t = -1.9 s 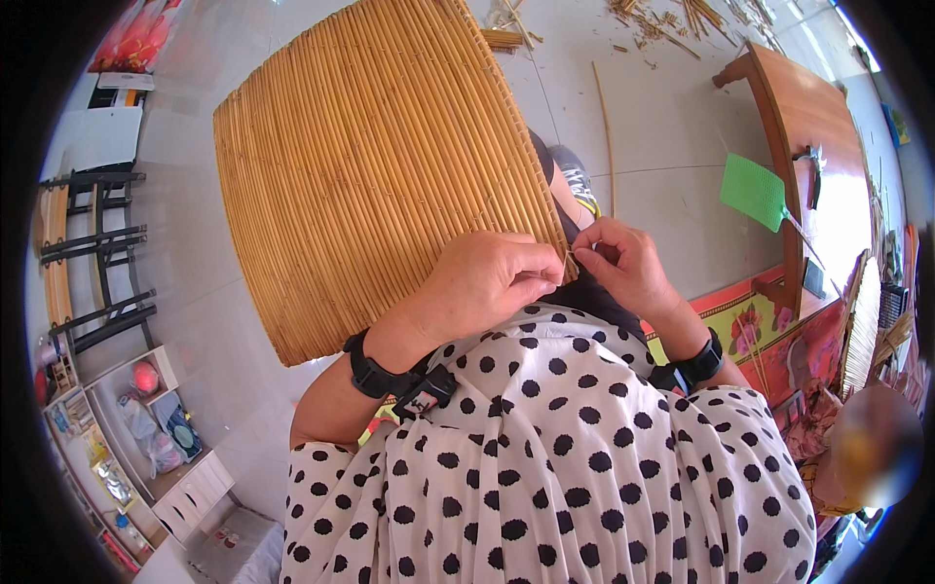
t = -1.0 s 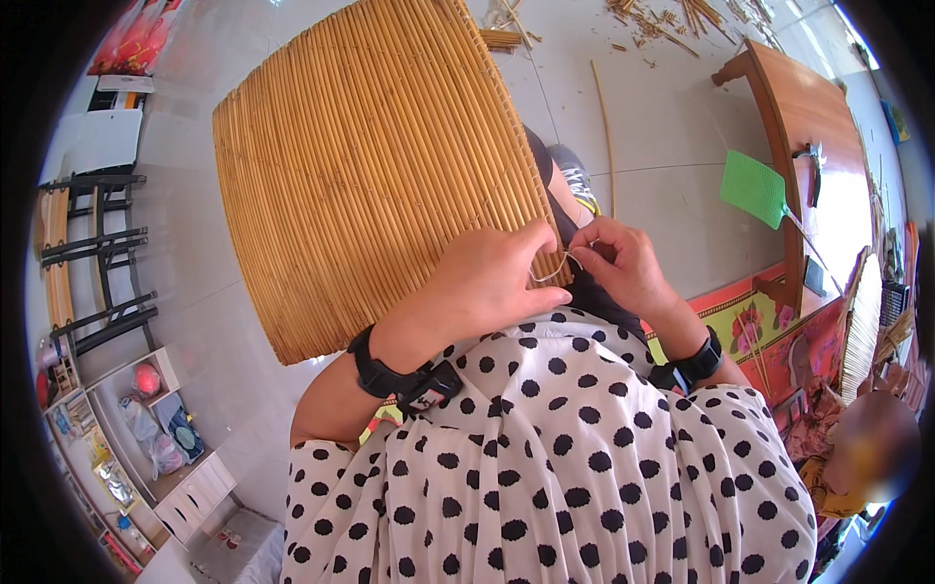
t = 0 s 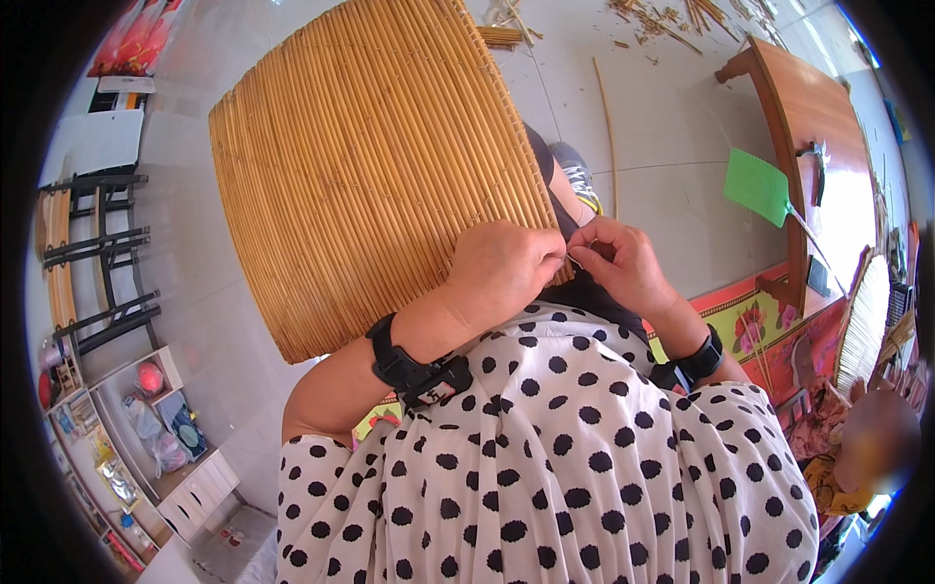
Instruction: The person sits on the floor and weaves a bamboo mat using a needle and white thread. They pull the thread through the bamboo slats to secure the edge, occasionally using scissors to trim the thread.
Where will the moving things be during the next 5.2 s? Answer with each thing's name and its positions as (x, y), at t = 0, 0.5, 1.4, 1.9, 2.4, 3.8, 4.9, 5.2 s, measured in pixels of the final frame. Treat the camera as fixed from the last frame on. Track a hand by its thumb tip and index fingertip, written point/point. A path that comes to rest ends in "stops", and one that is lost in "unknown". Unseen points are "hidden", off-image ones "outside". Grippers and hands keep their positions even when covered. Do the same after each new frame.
right hand: (572, 251)/(574, 248) (574, 250)/(575, 247) (572, 249)/(576, 245) (577, 277)/(574, 230) (577, 259)/(576, 245) (581, 239)/(580, 236) (567, 262)/(570, 233) (567, 261)/(566, 231)

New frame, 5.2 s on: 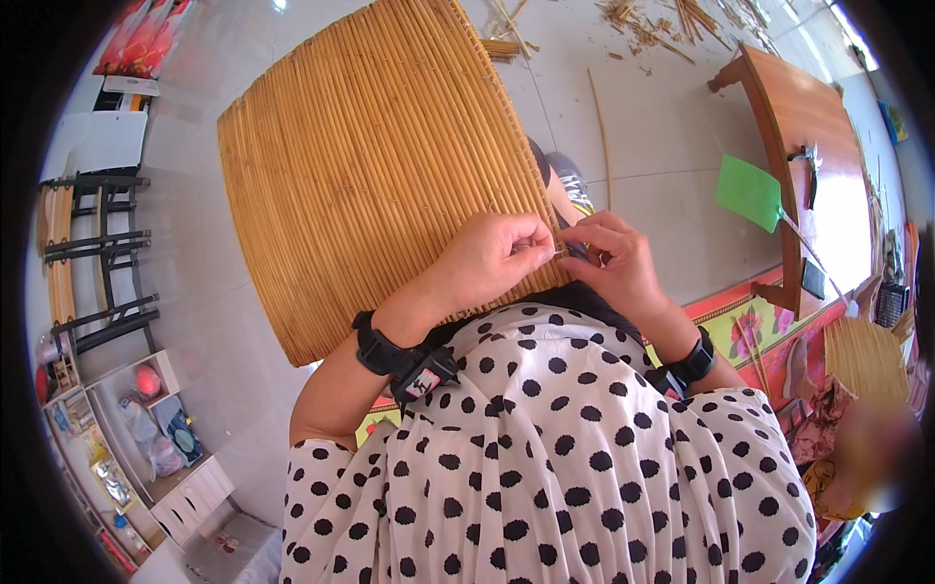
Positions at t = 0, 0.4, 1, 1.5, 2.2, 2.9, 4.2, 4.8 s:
green-handled scissors: hidden hidden hidden hidden hidden (394, 365) (224, 356) (463, 343)
needle with white thread: (558, 251) (556, 255) (564, 251) (558, 251) (529, 247) (565, 228) (499, 234) (495, 233)
left hand: (547, 253)/(543, 257) (549, 254)/(544, 253) (548, 250)/(542, 252) (548, 248)/(542, 251) (478, 227)/(476, 204) (393, 371)/(387, 383) (242, 352)/(232, 332) (447, 406)/(458, 372)
right hand: (563, 264)/(562, 234) (563, 266)/(559, 246) (578, 265)/(583, 245) (565, 254)/(566, 245) (577, 256)/(576, 253) (623, 245)/(627, 247) (571, 270)/(575, 267) (567, 268)/(572, 266)

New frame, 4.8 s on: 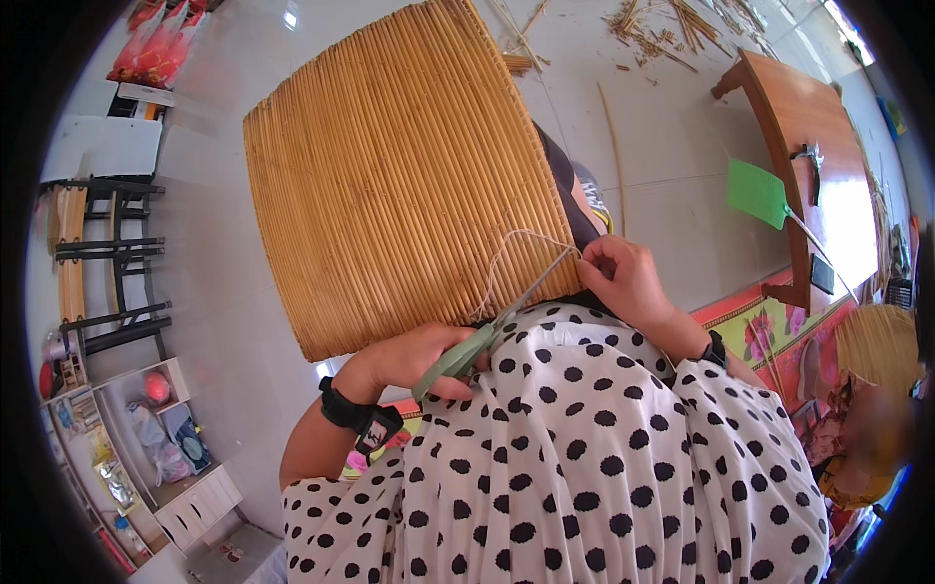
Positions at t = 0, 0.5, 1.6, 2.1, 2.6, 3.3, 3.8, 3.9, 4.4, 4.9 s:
green-handled scissors: (485, 336) (502, 333) (496, 342) (505, 344) (519, 338) stops
needle with white thread: (514, 232) (519, 235) (519, 242) (519, 242) (520, 241) (521, 241) (524, 244) stops
left hand: (469, 400)/(479, 368) (474, 398)/(483, 367) (467, 400)/(463, 368) (469, 399)/(469, 366) (478, 394)/(480, 362) (481, 387)/(494, 359) (494, 386)/(497, 363) (495, 387)/(498, 363) (498, 390)/(501, 366) (488, 395)/(496, 361)
right hand: (583, 264)/(589, 262) (588, 266)/(591, 265) (588, 270)/(589, 277) (589, 276)/(592, 281) (592, 274)/(594, 277) (592, 272)/(593, 278) (591, 273)/(592, 281) (589, 274)/(592, 281) (590, 277)/(591, 285) (659, 243)/(660, 239)

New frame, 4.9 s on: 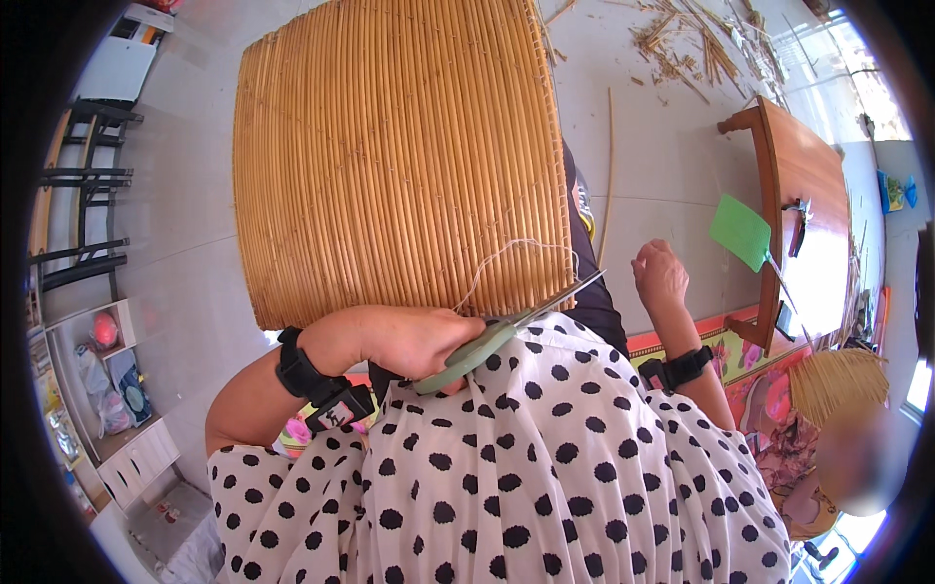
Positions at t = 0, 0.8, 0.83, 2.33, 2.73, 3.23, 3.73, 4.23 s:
green-handled scissors: (501, 333) (480, 321) (480, 321) (466, 349) (466, 349) (472, 346) (395, 320) (293, 338)
left hand: (456, 392)/(467, 356) (441, 386)/(466, 346) (440, 386)/(466, 346) (424, 409)/(433, 375) (423, 408)/(433, 375) (428, 400)/(439, 370) (374, 376)/(381, 329) (300, 340)/(304, 357)
right hand: (639, 260)/(641, 256) (570, 292)/(574, 286) (566, 295)/(572, 289) (565, 304)/(563, 308) (564, 304)/(563, 310) (600, 284)/(596, 289) (613, 230)/(615, 213) (599, 204)/(587, 210)

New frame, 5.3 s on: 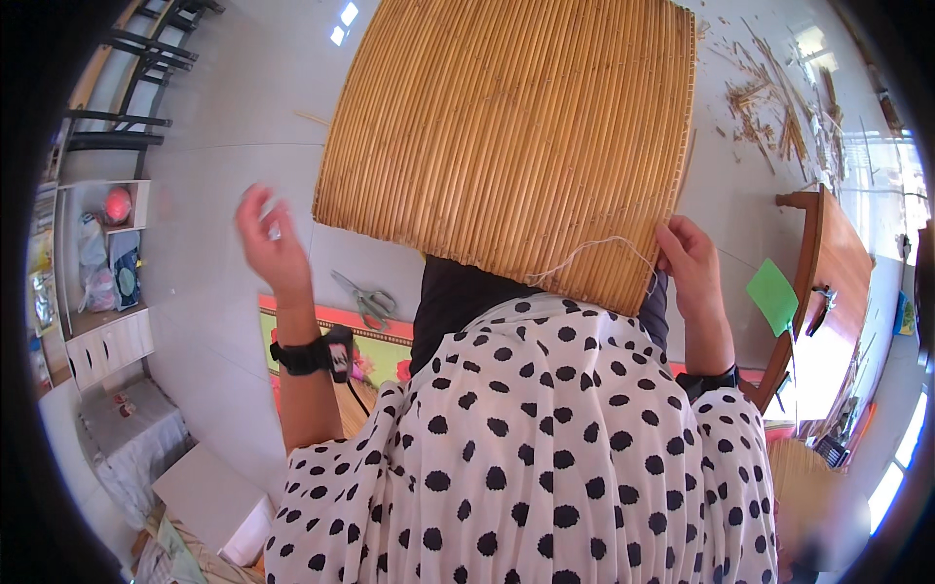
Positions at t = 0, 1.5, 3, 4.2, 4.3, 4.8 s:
woven bamboo mat: (511, 146) (517, 116) (530, 109) (621, 99) (662, 88) (686, 9)
needle with white thread: (599, 242) (559, 190) (535, 163) (578, 189) (593, 189) (710, 231)
left hand: (294, 209)/(272, 193) (482, 138)/(483, 125) (472, 154)/(474, 157) (430, 92)/(437, 100) (427, 91)/(435, 97) (807, 185)/(813, 176)
right hand: (659, 221)/(651, 227) (642, 221)/(638, 221) (606, 214)/(606, 221) (670, 224)/(659, 211) (713, 226)/(703, 202) (747, 217)/(752, 228)

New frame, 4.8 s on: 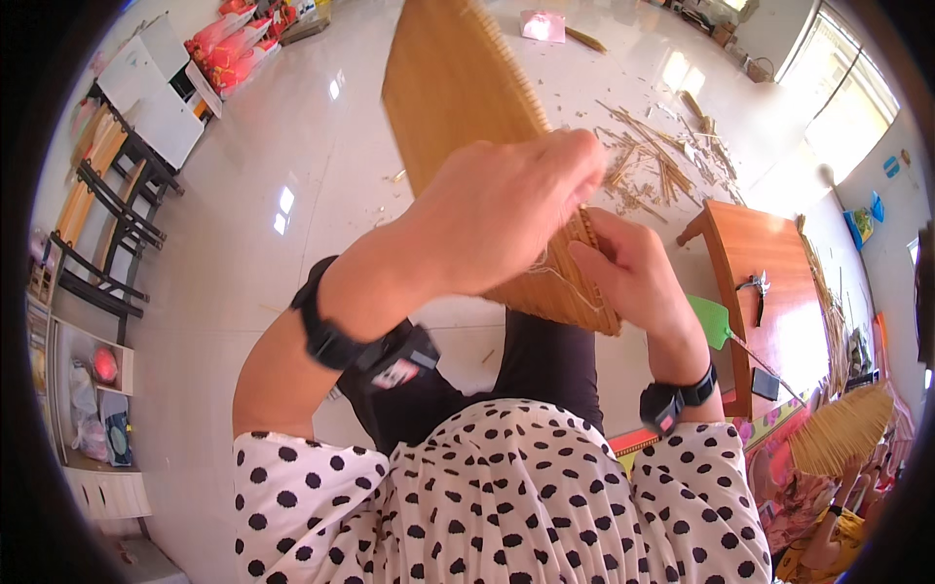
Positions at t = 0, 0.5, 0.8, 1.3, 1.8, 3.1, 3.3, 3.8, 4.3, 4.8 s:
woven bamboo mat: (475, 131) (489, 274) (480, 257) (471, 258) (452, 234) (456, 230) (455, 230) (455, 233) (442, 238) (417, 242)
needle with white thread: (558, 277) (491, 315) (493, 290) (483, 287) (510, 270) (520, 272) (519, 272) (517, 273) (481, 268) (438, 314)
left hand: (569, 190)/(567, 181) (488, 197)/(484, 191) (477, 172)/(473, 169) (462, 167)/(458, 163) (483, 283)/(478, 282) (488, 296)/(494, 284) (486, 296)/(494, 284) (483, 297)/(491, 285) (453, 290)/(459, 278) (415, 319)/(428, 309)
right hand: (576, 249)/(589, 256) (558, 221)/(535, 244) (570, 305)/(557, 262) (548, 279)/(554, 263) (551, 269)/(556, 260) (546, 277)/(553, 266) (545, 278)/(553, 268) (542, 279)/(550, 268) (501, 276)/(510, 259) (459, 325)/(468, 287)

